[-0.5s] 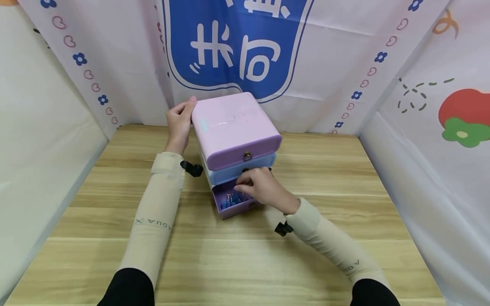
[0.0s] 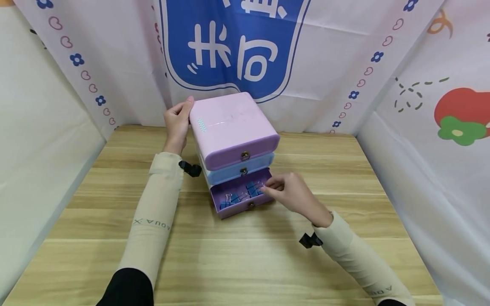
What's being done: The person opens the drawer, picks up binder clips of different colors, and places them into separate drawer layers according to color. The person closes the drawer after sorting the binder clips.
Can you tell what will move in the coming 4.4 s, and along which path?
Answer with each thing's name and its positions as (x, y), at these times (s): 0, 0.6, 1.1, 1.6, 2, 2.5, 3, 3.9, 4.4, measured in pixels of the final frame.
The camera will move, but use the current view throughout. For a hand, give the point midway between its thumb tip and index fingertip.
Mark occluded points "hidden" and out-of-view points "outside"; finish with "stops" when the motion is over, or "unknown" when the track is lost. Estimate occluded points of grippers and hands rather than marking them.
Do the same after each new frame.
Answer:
purple plastic drawer with blue binder clips: (244, 198) (244, 198) (244, 198) (245, 197) (245, 196) (244, 193) (242, 190) (238, 184) (238, 183)
right hand: (255, 190) (253, 209) (244, 210) (245, 211) (246, 207) (243, 202) (240, 195) (236, 186) (236, 187)

